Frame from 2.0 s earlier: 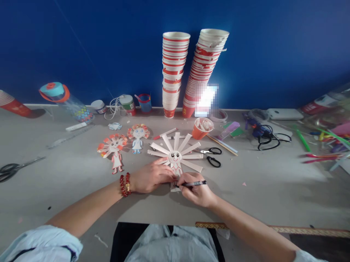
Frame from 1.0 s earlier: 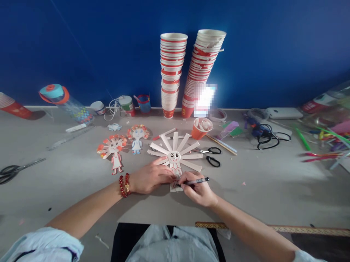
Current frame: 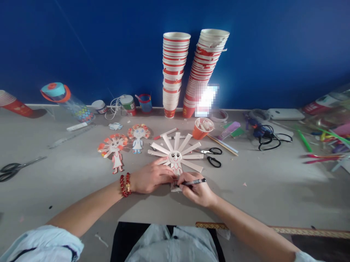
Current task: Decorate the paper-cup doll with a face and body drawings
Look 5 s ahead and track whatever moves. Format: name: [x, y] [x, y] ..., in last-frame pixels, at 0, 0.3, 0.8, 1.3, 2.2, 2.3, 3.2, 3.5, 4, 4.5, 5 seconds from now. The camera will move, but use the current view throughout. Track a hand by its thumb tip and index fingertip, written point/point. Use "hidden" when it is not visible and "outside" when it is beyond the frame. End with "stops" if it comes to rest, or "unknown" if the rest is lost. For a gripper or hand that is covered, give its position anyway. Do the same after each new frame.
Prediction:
black-and-clear pen: [192, 182] [193, 182] [192, 181] [193, 180] [200, 184] [196, 185] [196, 183] [197, 173] [189, 168] [188, 170] [188, 171]
left hand: [164, 182]/[177, 185] [165, 181]/[177, 185] [165, 181]/[177, 185] [166, 181]/[177, 185] [166, 184]/[180, 187] [166, 184]/[178, 187] [177, 203]/[181, 185] [179, 203]/[181, 183] [182, 204]/[180, 185] stops
right hand: [181, 185]/[181, 188] [182, 184]/[181, 187] [182, 184]/[181, 186] [183, 184]/[182, 186] [188, 173]/[183, 173] [186, 175]/[183, 177] [186, 175]/[181, 176] [185, 171]/[179, 175] [180, 172]/[180, 176] stops

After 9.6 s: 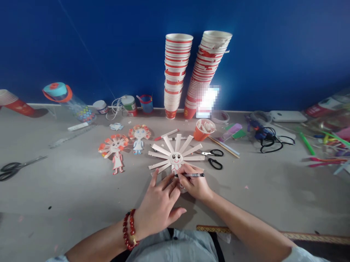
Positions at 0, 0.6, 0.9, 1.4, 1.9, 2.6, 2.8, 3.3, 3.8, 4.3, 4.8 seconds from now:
black-and-clear pen: [190, 175] [191, 174] [190, 175] [190, 176] [190, 176] [191, 176] [195, 173] [193, 172] [193, 172] [190, 161] [190, 163]
left hand: [187, 210]/[183, 189] [186, 208]/[183, 188] [185, 207]/[183, 188] [186, 209]/[184, 188] [186, 209]/[184, 188] [185, 209]/[183, 187] [184, 209]/[184, 186] [186, 212]/[183, 187] [188, 216]/[183, 188] stops
right hand: [182, 175]/[181, 178] [182, 174]/[181, 178] [181, 176]/[180, 179] [181, 176]/[179, 179] [181, 176]/[180, 180] [182, 175]/[182, 180] [184, 173]/[183, 178] [182, 171]/[179, 170] [182, 172]/[180, 171] [182, 167]/[179, 167] [182, 168]/[178, 168]

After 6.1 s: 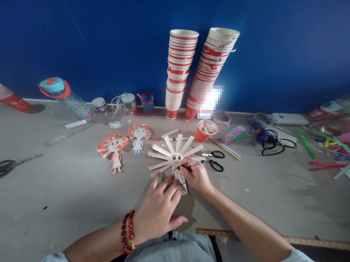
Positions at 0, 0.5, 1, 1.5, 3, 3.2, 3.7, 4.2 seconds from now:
black-and-clear pen: [191, 164] [192, 165] [191, 166] [192, 166] [234, 179] [209, 175] [215, 177] [207, 175]
left hand: [189, 221]/[181, 192] [189, 221]/[181, 192] [189, 221]/[181, 191] [189, 220]/[181, 191] [186, 220]/[184, 193] [186, 220]/[186, 192] [181, 208]/[181, 194] [163, 163]/[158, 164]
right hand: [183, 168]/[180, 168] [183, 167]/[179, 168] [182, 167]/[179, 168] [183, 167]/[180, 168] [212, 165]/[206, 161] [197, 172]/[190, 170] [200, 169]/[193, 168] [199, 167]/[193, 161]

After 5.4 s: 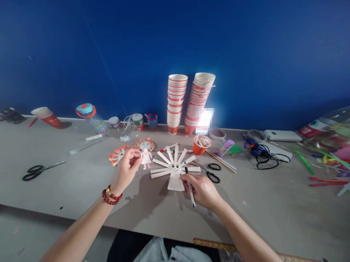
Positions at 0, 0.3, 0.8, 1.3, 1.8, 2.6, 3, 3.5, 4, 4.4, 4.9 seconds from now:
black-and-clear pen: [190, 188] [189, 199] [189, 199] [190, 199] [189, 200] [190, 199] [192, 200] [192, 200] [193, 201] [192, 202] [204, 186]
small red-and-white paper body cutout: [146, 159] [147, 151] [150, 149] [156, 142] [161, 142] [163, 147] [163, 147] [164, 147] [165, 177] stops
left hand: [142, 157]/[140, 154] [144, 150]/[142, 147] [147, 148]/[145, 145] [152, 141]/[150, 138] [158, 141]/[156, 139] [165, 192]/[163, 197] [153, 161]/[154, 162] [157, 151]/[163, 151] [156, 186]/[164, 186] [172, 213]/[175, 195] [178, 228]/[178, 195]
right hand: [190, 187]/[181, 182] [189, 193]/[183, 195] [188, 193]/[186, 198] [187, 194]/[186, 199] [188, 195]/[187, 201] [188, 193]/[186, 199] [188, 194]/[186, 198] [189, 193]/[187, 197] [191, 194]/[191, 201] [191, 196]/[189, 202] [193, 182]/[186, 179]

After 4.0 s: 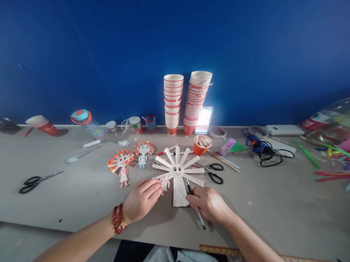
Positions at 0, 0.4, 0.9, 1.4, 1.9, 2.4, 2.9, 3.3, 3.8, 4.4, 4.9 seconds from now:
black-and-clear pen: [196, 205] [195, 207] [207, 189] [197, 183] [198, 181] [201, 182] [197, 182] [197, 181] [197, 182] [200, 185] [206, 191]
left hand: [157, 193]/[165, 192] [175, 220]/[177, 200] [182, 236]/[180, 200] [187, 242]/[184, 198] [186, 245]/[183, 199] [185, 243]/[183, 200] [186, 244]/[184, 201] [187, 248]/[184, 201] [188, 248]/[185, 202] [188, 246]/[185, 203] [187, 243]/[185, 202]
right hand: [193, 198]/[194, 206] [194, 200]/[193, 206] [194, 185]/[187, 183] [184, 182]/[185, 183] [184, 179]/[186, 182] [188, 178]/[188, 181] [183, 181]/[186, 183] [184, 180]/[186, 183] [184, 180]/[186, 183] [186, 181]/[185, 181] [199, 179]/[192, 173]

